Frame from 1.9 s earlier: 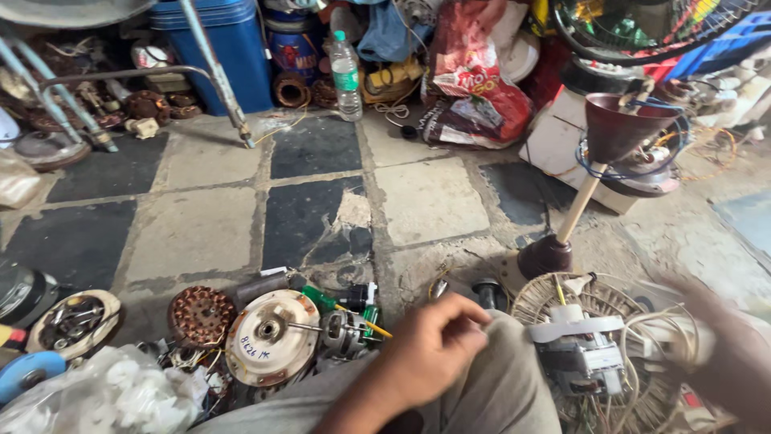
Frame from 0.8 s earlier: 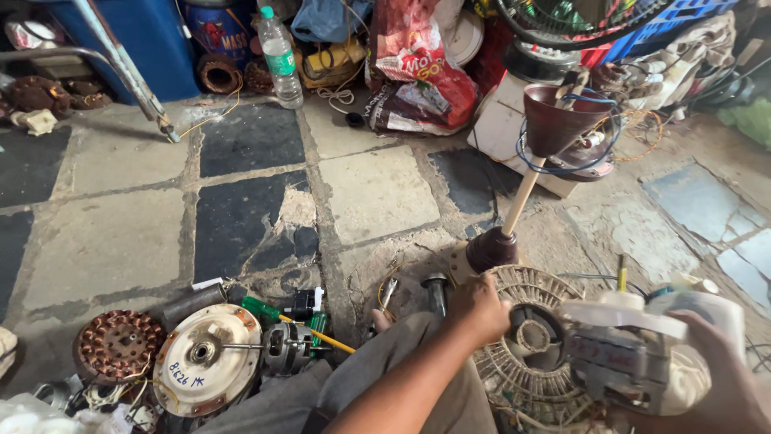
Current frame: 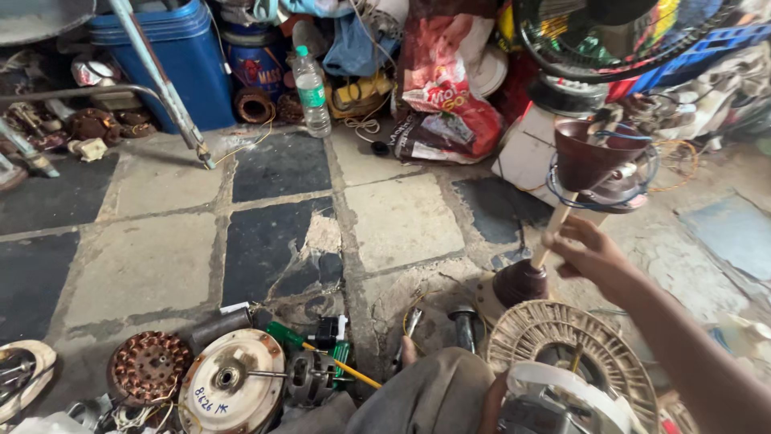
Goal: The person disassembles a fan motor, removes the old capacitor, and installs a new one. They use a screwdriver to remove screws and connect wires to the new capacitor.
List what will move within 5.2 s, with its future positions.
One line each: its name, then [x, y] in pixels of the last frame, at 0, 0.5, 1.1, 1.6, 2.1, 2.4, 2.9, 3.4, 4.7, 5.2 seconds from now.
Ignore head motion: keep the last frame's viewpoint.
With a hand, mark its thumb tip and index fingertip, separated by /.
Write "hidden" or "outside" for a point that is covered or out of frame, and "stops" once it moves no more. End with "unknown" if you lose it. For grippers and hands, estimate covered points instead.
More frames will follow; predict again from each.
grey fan motor with white plastic mount and wires: [560, 407] [561, 413] [564, 405] [558, 393] [449, 336] [455, 309] [368, 233] [370, 229] [377, 241] [377, 241]
ceiling fan motor with downrod and brown cones: [524, 278] [565, 264] [583, 268] stops
beige ribbed plastic spool: [571, 356] [571, 356] [560, 348] [588, 291] [372, 251] [376, 267] stops
left hand: [501, 390]/[491, 333] [499, 415]/[487, 354] [523, 420]/[511, 351] [532, 418]/[517, 340] [424, 360]/[407, 304] [433, 326]/[424, 288] [347, 244]/[351, 235] [360, 236]/[348, 248] [396, 424]/[386, 423] [376, 369]/[362, 355]
right hand: [545, 234]/[554, 219] [629, 197]/[634, 206] [626, 338]/[616, 347] [683, 226]/[670, 230] [420, 196]/[418, 202] [470, 211]/[464, 205] [527, 335]/[528, 319] outside [500, 427]/[498, 396] [435, 308]/[452, 267]

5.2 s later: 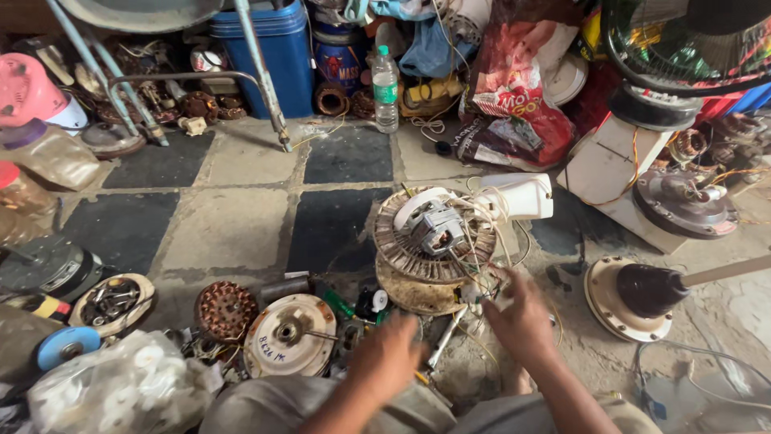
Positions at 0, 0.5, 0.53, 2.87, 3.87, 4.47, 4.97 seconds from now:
clear plastic bag of white parts: [127, 386] [127, 386] [127, 386] [154, 387] outside outside outside
left hand: [418, 351]/[406, 337] [415, 210]/[404, 208] [413, 210]/[402, 209] [85, 360]/[89, 356] outside/[136, 432] outside outside/[239, 431]
right hand: [483, 303]/[506, 267] [521, 266]/[525, 267] [526, 263]/[528, 265] [439, 296]/[438, 279] [269, 400]/[292, 388] [310, 429]/[326, 417] outside/[319, 430]

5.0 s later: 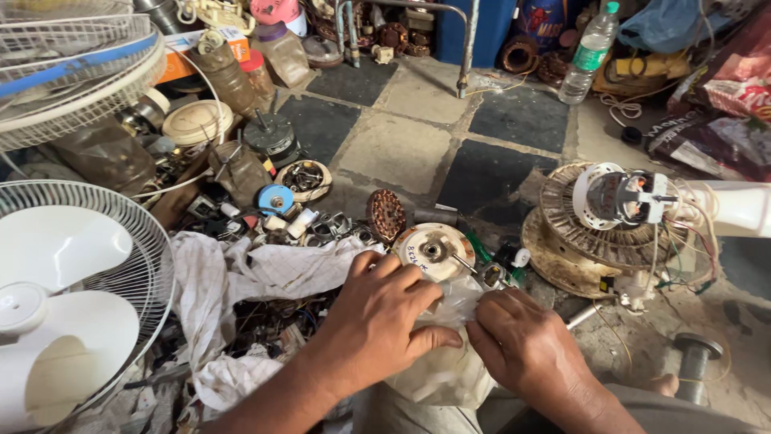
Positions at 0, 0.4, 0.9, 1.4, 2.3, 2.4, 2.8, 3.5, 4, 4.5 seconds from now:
clear plastic bag of white parts: [443, 356] [427, 376] [431, 366] [436, 356] [416, 339] [409, 328] [449, 339] [458, 350] [461, 379] [443, 415]
left hand: [461, 346]/[433, 292] [467, 316]/[445, 306] [454, 278]/[446, 289] [449, 285]/[431, 290] [410, 237]/[389, 242] [406, 230]/[389, 241] [454, 264]/[442, 245] [452, 299]/[462, 262] [439, 351]/[436, 357] [441, 380]/[425, 385]
right hand: [472, 331]/[484, 324] [483, 361]/[491, 350] [463, 350]/[474, 342] [478, 350]/[496, 350] [480, 366]/[487, 363] [482, 352]/[493, 346] [530, 292]/[517, 294] [500, 303]/[507, 261] [492, 320]/[485, 314] [487, 367]/[469, 363]

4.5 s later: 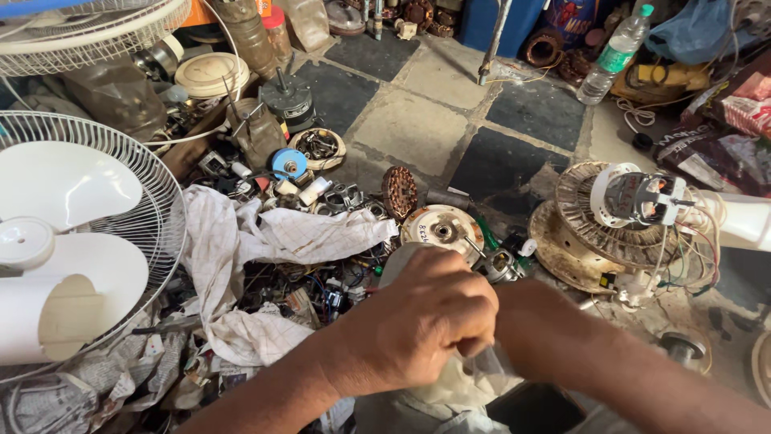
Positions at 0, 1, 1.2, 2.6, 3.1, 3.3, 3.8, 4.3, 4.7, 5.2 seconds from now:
clear plastic bag of white parts: [464, 380] [472, 339] [456, 350] hidden [358, 111] stops
small white plastic fan gearbox: hidden hidden hidden outside [722, 318] [713, 320] [677, 305] [660, 221] [658, 227] [654, 224]
left hand: [472, 345]/[461, 347] [408, 328]/[426, 305] [409, 325]/[428, 296] [462, 103]/[453, 84] [687, 345]/[697, 295] [709, 360]/[712, 300] [674, 324]/[667, 283] [638, 244]/[657, 183] [643, 234]/[671, 181] [638, 232]/[671, 184]
right hand: [495, 343]/[478, 338] [578, 272]/[551, 274] [531, 357]/[516, 320] outside [770, 331]/[722, 304] [756, 334]/[712, 305] [715, 313]/[668, 295] [694, 213]/[681, 226] [692, 218]/[679, 227] [684, 217]/[680, 223]

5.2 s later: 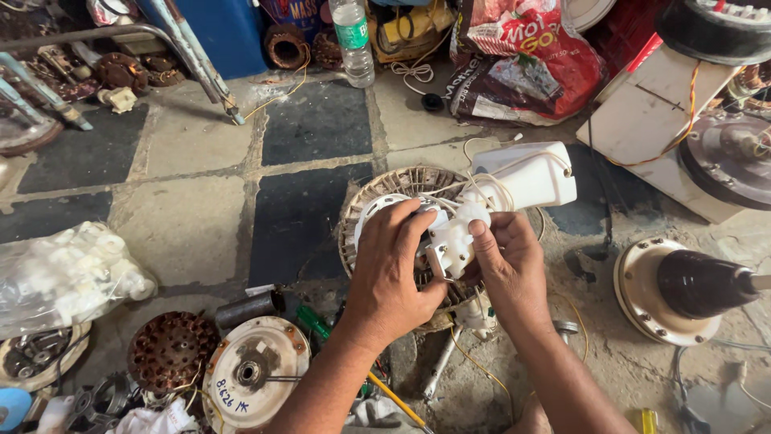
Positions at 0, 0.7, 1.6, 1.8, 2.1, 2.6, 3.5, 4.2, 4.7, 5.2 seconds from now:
grey fan motor with white plastic mount and wires: [428, 235] [417, 234] [420, 234] [417, 234] [420, 233] [427, 234] [430, 235] [433, 236] [431, 237] [467, 254]
small white plastic fan gearbox: [455, 241] [454, 239] [455, 238] [453, 238] [457, 237] [491, 228] [576, 249] [564, 240] [548, 244] [568, 282]
left hand: [437, 274]/[430, 213] [441, 270]/[419, 205] [441, 270]/[416, 201] [440, 268]/[417, 201] [444, 266]/[420, 200] [450, 274]/[423, 199] [450, 277]/[418, 205] [451, 281]/[412, 202] [424, 275]/[386, 203] [423, 276]/[435, 220]
right hand: [475, 224]/[480, 222] [462, 269]/[465, 221] [456, 263]/[465, 219] [456, 268]/[466, 219] [457, 261]/[468, 215] [508, 252]/[519, 213] [615, 236]/[551, 214] [606, 238]/[557, 227] [580, 250]/[558, 221] [576, 296]/[580, 253]

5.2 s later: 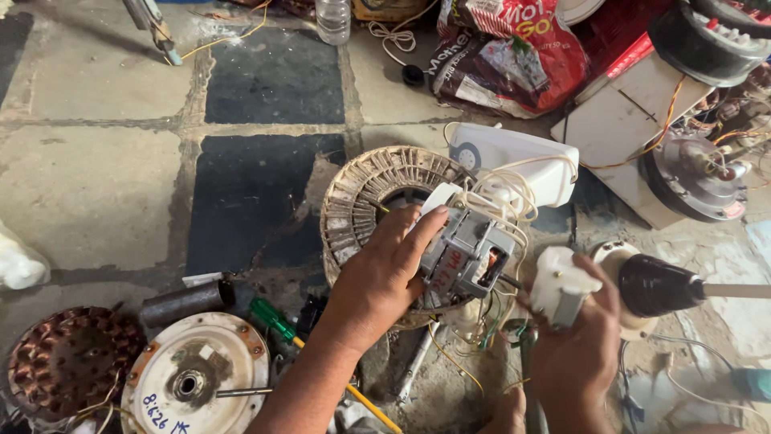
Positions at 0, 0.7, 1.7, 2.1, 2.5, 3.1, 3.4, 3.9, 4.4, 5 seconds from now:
grey fan motor with white plastic mount and wires: [467, 253] [462, 252] [469, 251] [463, 248] [457, 243] [438, 226] [434, 224] [444, 219] [442, 222] [402, 211]
small white plastic fan gearbox: [563, 287] [526, 282] [535, 274] [530, 270] [525, 264] [498, 232] [499, 224] [496, 219] [483, 216] [423, 189]
left hand: [411, 272]/[441, 214] [409, 258]/[442, 206] [413, 257]/[445, 203] [413, 263]/[436, 200] [420, 268]/[426, 194] [424, 263]/[398, 182] [427, 262]/[395, 179] [477, 273]/[484, 198] [456, 261]/[460, 193] [426, 229]/[418, 206]
right hand: [572, 302]/[576, 258] [538, 304]/[547, 264] [543, 304]/[554, 264] [537, 297]/[550, 256] [540, 286]/[545, 248] [502, 272]/[522, 216] [508, 269]/[522, 211] [500, 262]/[514, 205] [574, 330]/[593, 280] outside

